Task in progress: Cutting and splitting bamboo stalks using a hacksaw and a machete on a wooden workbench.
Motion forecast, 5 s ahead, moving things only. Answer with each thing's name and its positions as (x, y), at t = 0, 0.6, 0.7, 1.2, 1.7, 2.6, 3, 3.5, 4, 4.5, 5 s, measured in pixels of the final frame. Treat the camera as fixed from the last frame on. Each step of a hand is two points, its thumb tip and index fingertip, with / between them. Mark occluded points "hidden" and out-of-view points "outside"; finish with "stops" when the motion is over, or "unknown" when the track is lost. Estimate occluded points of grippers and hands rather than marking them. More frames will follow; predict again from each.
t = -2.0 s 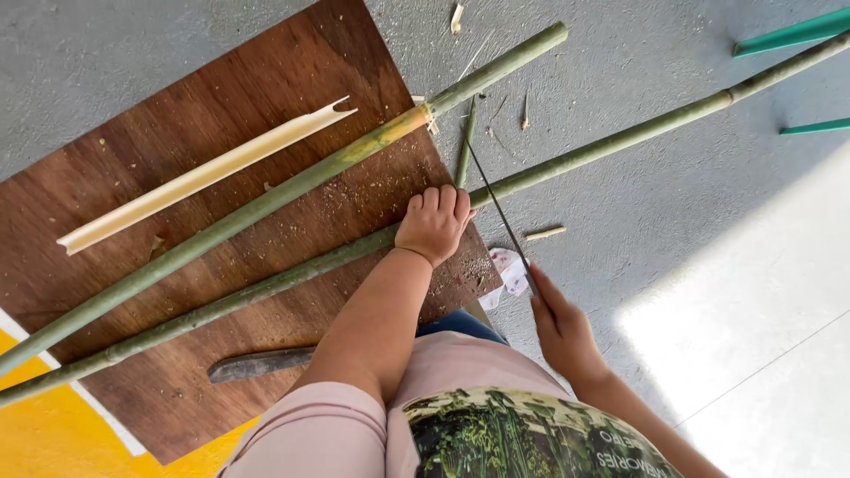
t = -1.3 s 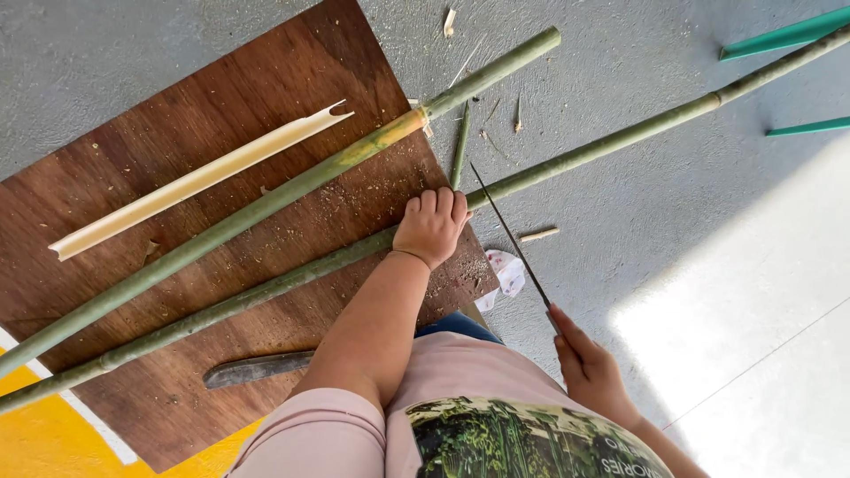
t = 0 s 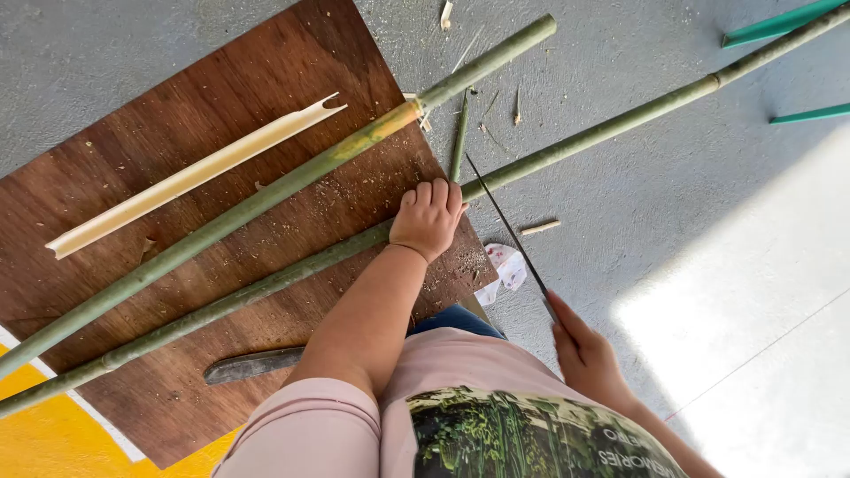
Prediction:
narrow hand saw with gray handle: (521, 250) (512, 237) (492, 202) (509, 237) (532, 277) (484, 193) (535, 284) (500, 230) (481, 191) (501, 226) (521, 252)
right hand: (551, 322)/(548, 291) (542, 305)/(543, 300) (517, 261)/(519, 271) (547, 304)/(541, 313) (569, 340)/(562, 353) (511, 243)/(510, 261) (576, 347)/(568, 364) (529, 279)/(527, 295) (512, 243)/(508, 263) (535, 280)/(533, 300) (556, 309)/(551, 328)

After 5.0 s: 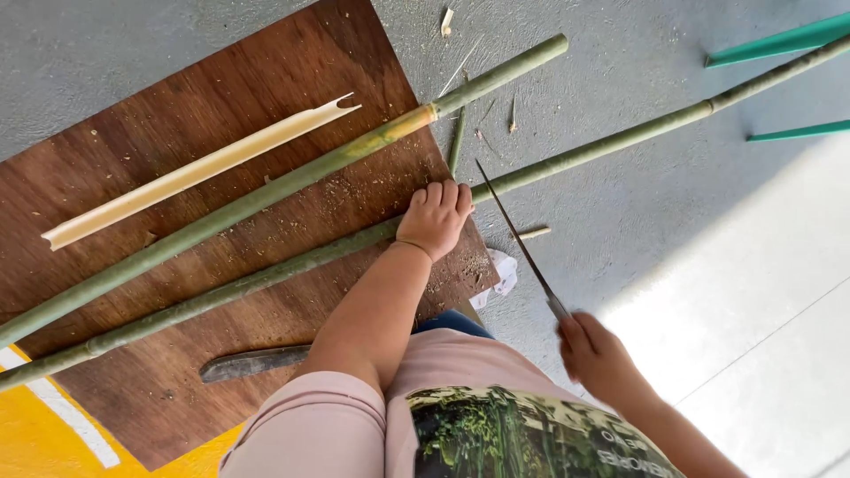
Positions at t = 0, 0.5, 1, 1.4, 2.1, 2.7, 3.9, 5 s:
narrow hand saw with gray handle: (530, 259) (547, 293) (595, 245) (587, 255) (525, 278) (515, 250) (516, 250) (493, 209)
left hand: (467, 210)/(461, 189) (468, 209)/(459, 187) (466, 209)/(470, 169) (472, 207)/(469, 169) (471, 206)/(460, 184) (471, 206)/(456, 189) (471, 203)/(457, 186) (468, 209)/(454, 194)
right hand: (562, 317)/(555, 335) (580, 343)/(570, 358) (615, 340)/(595, 346) (605, 342)/(588, 345) (558, 353)/(550, 360) (533, 299)/(533, 314) (539, 308)/(534, 317) (515, 265)/(510, 274)

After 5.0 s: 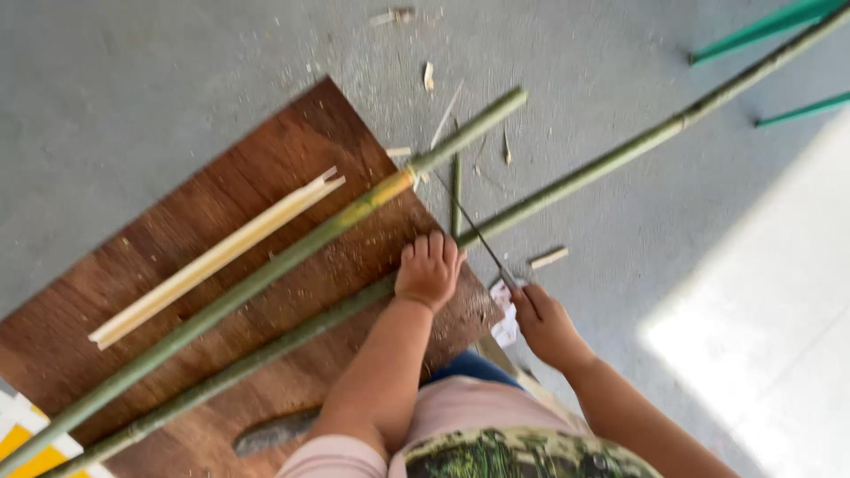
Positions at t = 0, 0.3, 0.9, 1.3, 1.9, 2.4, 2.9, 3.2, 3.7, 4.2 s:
narrow hand saw with gray handle: (486, 248) (534, 317) (534, 274) (507, 279) (512, 289) (522, 295) (497, 257) (513, 283) stops
left hand: (464, 254)/(447, 243) (463, 254)/(447, 240) (460, 249)/(446, 229) (446, 247)/(437, 232) (454, 253)/(439, 237) stops
right hand: (519, 297)/(519, 306) (550, 362)/(552, 361) (557, 349)/(559, 353) (546, 347)/(547, 357) (543, 355)/(550, 366) (561, 376)/(564, 336) (525, 319)/(520, 290) (544, 340)/(537, 311) (546, 345)/(539, 321) (540, 342)/(537, 320)

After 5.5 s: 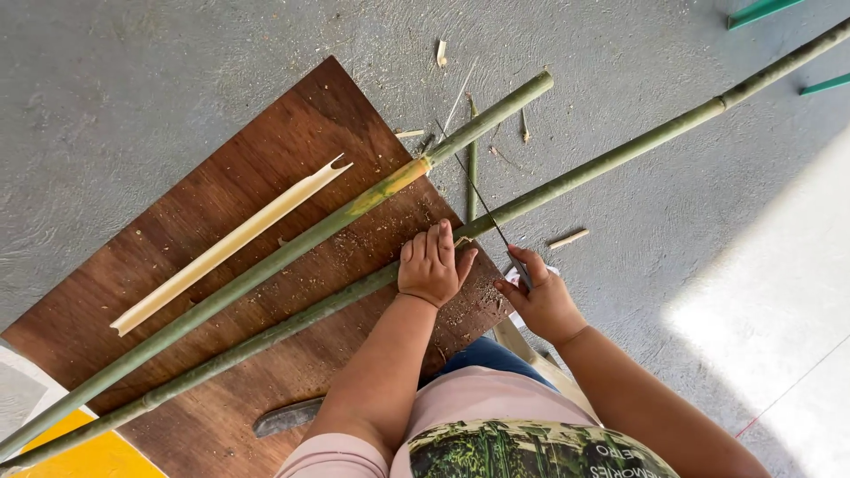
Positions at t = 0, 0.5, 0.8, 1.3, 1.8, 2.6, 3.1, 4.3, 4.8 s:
narrow hand saw with gray handle: (486, 208) (486, 208) (486, 209) (487, 210) (486, 203) (485, 205) (517, 254) (519, 264) (515, 258)
right hand: (496, 288)/(510, 252) (497, 287)/(509, 251) (498, 287)/(509, 251) (510, 275)/(511, 254) (511, 265)/(509, 247) (509, 271)/(511, 243) (547, 320)/(547, 296) (552, 338)/(551, 313) (546, 327)/(545, 304)

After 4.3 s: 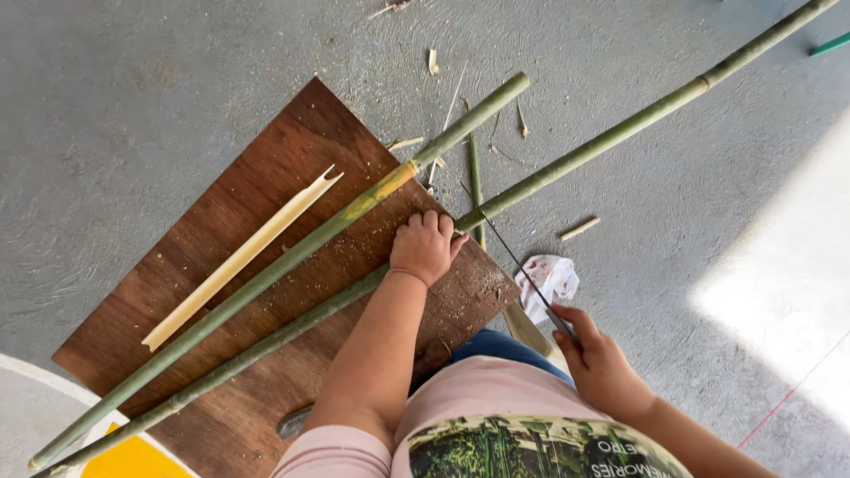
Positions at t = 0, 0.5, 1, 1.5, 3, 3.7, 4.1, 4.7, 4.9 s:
narrow hand saw with gray handle: (515, 259) (510, 253) (504, 242) (521, 257) (484, 211) (481, 204) (525, 253) (473, 194) (492, 226)
right hand: (555, 330)/(552, 305) (547, 320)/(545, 296) (543, 314)/(542, 291) (565, 329)/(561, 305) (517, 266)/(518, 247) (517, 264)/(518, 244) (567, 318)/(565, 296) (507, 251)/(508, 235) (521, 273)/(521, 253)

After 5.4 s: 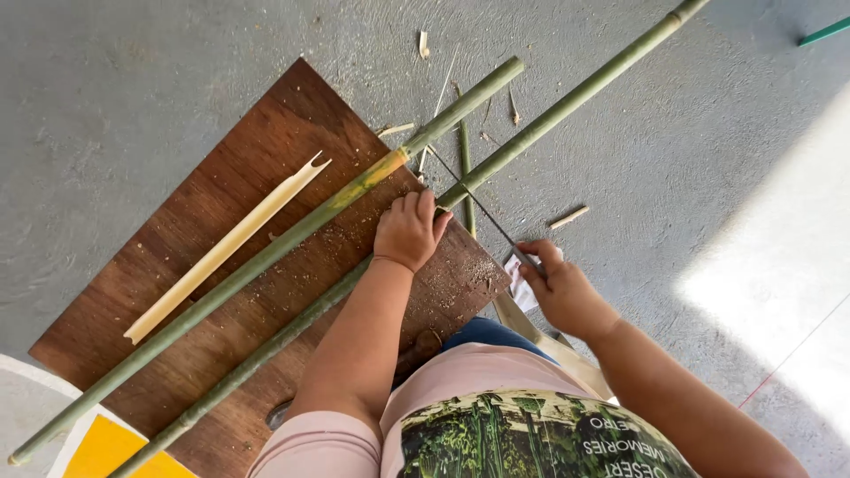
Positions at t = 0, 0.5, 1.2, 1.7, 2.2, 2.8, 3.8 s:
narrow hand saw with gray handle: (487, 215) (491, 209) (488, 211) (486, 212) (467, 192) (467, 193) (476, 203)
left hand: (449, 215)/(426, 195) (457, 228)/(432, 178) (456, 222)/(441, 185) (447, 213)/(431, 192) stops
right hand: (525, 268)/(523, 249) (527, 265)/(527, 246) (525, 266)/(525, 248) (523, 272)/(522, 250) (502, 245)/(505, 228) (499, 242)/(502, 226) (508, 257)/(510, 239)

